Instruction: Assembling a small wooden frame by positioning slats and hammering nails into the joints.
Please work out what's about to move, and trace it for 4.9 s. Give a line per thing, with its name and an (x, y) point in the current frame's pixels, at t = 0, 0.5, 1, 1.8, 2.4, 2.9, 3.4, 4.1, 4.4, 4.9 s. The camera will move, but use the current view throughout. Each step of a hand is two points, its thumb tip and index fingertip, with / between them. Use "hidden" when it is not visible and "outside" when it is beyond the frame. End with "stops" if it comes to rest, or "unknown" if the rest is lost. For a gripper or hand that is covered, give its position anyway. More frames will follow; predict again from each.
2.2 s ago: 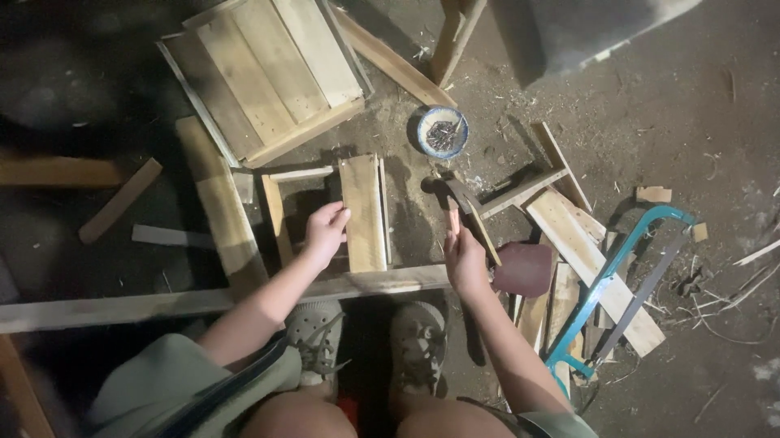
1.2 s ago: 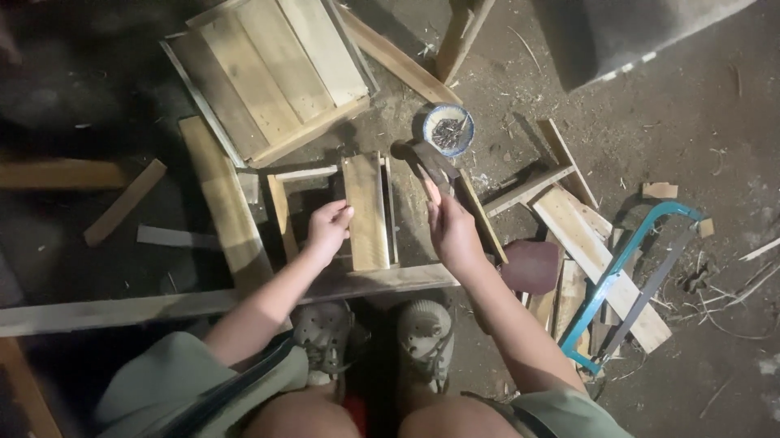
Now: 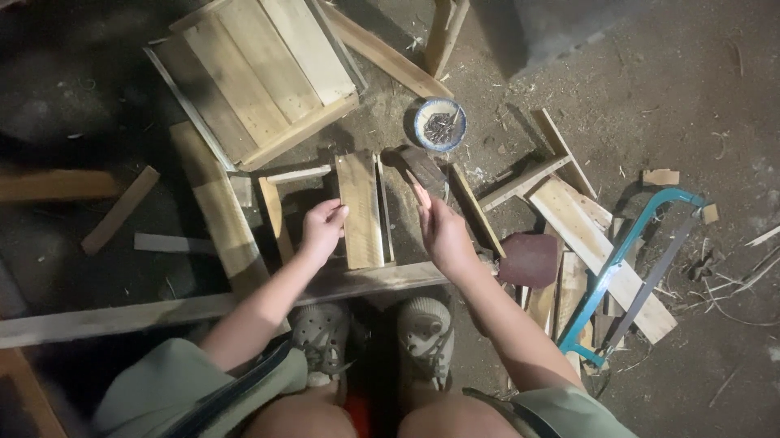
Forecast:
short wide wooden slat: (360, 211) (365, 212) (364, 212) (361, 209) (323, 218) (327, 232) (364, 262) (329, 276) (356, 318) (371, 321)
claw hammer: (434, 217) (415, 211) (414, 204) (439, 207) (449, 227) (455, 241) (453, 253) stops
left hand: (347, 208)/(339, 201) (350, 204)/(343, 199) (348, 205)/(342, 199) (346, 208)/(341, 201) (315, 210)/(315, 204) (326, 209)/(354, 211) (368, 242)/(380, 239) (324, 257)/(326, 243) (350, 280)/(367, 268) (355, 293)/(363, 277)
right hand: (419, 209)/(425, 216) (403, 201)/(409, 203) (405, 199)/(411, 200) (429, 198)/(427, 199) (437, 216)/(444, 212) (434, 235)/(443, 219) (415, 236)/(415, 220) (486, 255)/(508, 239) (416, 313)/(416, 294) (441, 314)/(444, 317)

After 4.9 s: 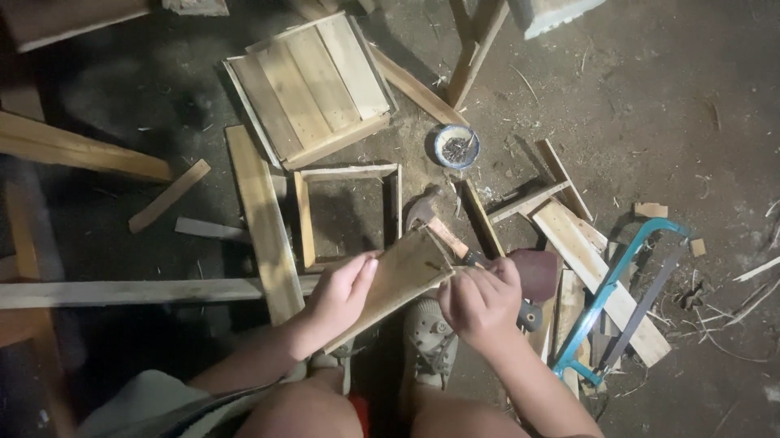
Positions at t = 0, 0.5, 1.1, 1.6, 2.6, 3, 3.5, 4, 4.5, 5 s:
short wide wooden slat: (388, 286) (391, 298) (394, 303) (379, 279) (365, 278) (371, 292) (369, 292) (369, 289) (367, 284) (371, 282)
left hand: (375, 262)/(381, 255) (382, 271)/(388, 264) (382, 279)/(395, 263) (365, 266)/(368, 242) (350, 267)/(354, 245) (360, 277)/(364, 261) (363, 281)/(367, 260) (368, 276)/(366, 256) stops
right hand: (449, 277)/(451, 282) (464, 301)/(454, 303) (454, 321)/(452, 334) (443, 289)/(440, 276) (477, 247)/(466, 233) (423, 279)/(418, 264) (412, 277)/(424, 271) (420, 272)/(424, 264) (416, 266)/(420, 258) (422, 262)/(428, 248)

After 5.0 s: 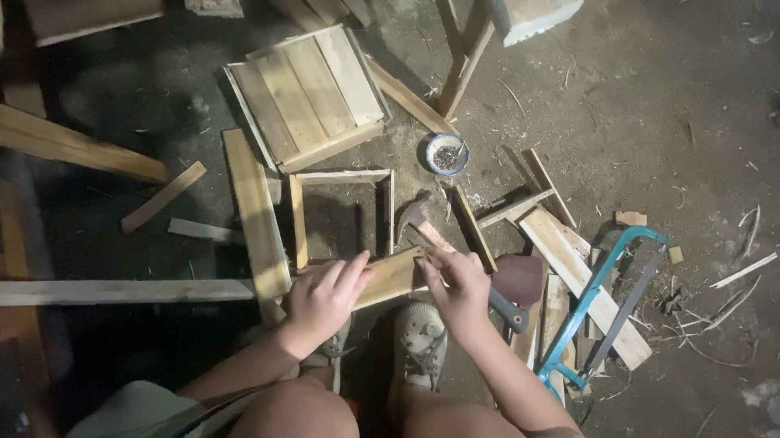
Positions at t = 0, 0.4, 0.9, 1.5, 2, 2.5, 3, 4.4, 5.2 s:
short wide wooden slat: (369, 281) (374, 279) (376, 275) (356, 275) (352, 249) (365, 247) (347, 252) (354, 264) (347, 256)
left hand: (369, 272)/(365, 255) (378, 272)/(372, 255) (379, 265)/(368, 257) (357, 262)/(353, 259) (345, 235)/(344, 234) (359, 253)/(353, 246) (348, 260)/(345, 262) (307, 259)/(295, 251) (307, 245)/(297, 233)
right hand: (420, 262)/(426, 248) (428, 253)/(431, 249) (422, 250)/(427, 246) (457, 252)/(456, 256) (450, 262)/(449, 256) (442, 269)/(440, 265) (437, 276)/(435, 270) (390, 271)/(397, 266) (384, 272)/(393, 270)

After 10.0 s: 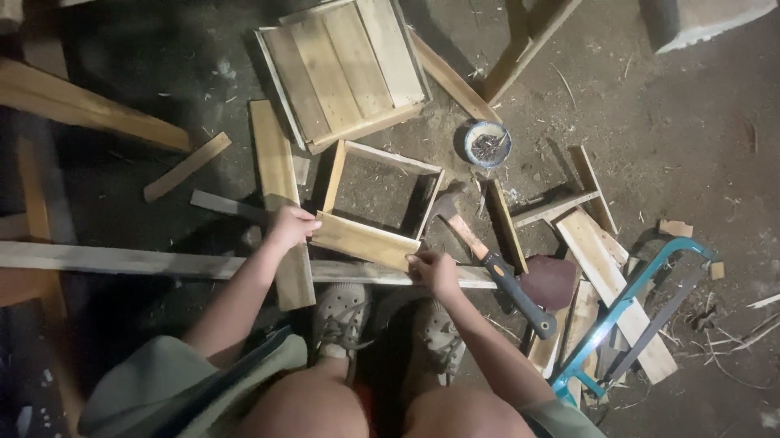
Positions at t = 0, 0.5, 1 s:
left hand: (318, 225)/(311, 219) (317, 224)/(308, 217) (360, 266)/(381, 231)

